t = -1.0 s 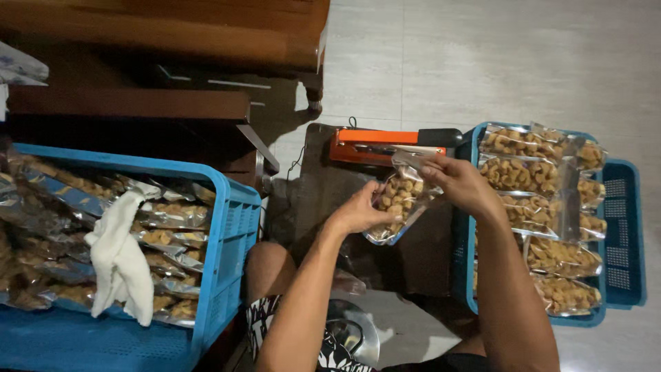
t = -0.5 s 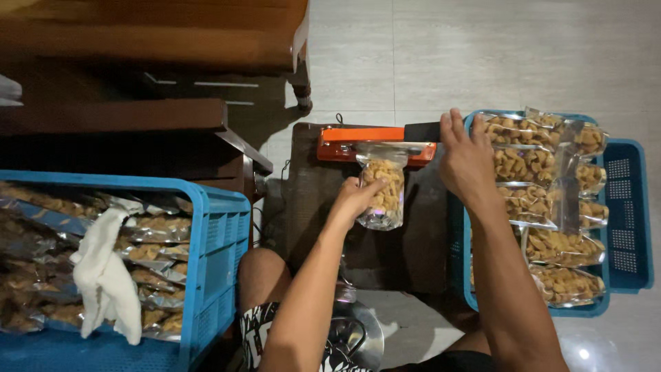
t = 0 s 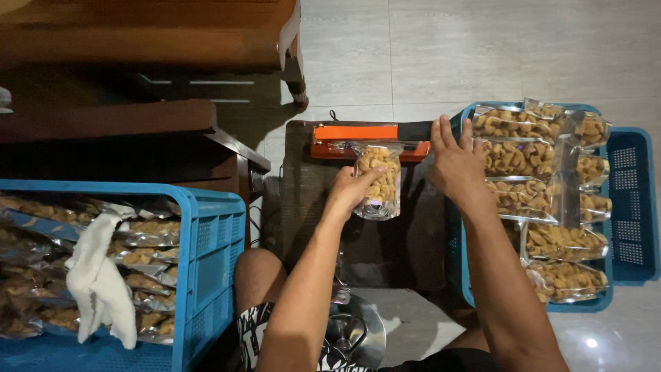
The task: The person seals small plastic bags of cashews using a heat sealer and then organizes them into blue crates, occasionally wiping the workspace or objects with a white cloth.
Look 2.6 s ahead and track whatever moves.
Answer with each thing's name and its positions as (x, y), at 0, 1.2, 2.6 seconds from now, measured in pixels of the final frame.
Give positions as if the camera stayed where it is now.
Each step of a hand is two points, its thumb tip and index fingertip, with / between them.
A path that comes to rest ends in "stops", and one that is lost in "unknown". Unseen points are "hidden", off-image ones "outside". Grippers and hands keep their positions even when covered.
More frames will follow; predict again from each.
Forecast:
clear plastic bag of cashews: (378, 181) (378, 182) (422, 246)
orange heat sealer with black handle: (374, 138) (373, 139) (389, 146)
left hand: (383, 169)/(374, 176) (383, 169)/(367, 175) (435, 253)/(412, 237)
right hand: (441, 160)/(437, 121) (437, 154)/(435, 125) (456, 201)/(462, 176)

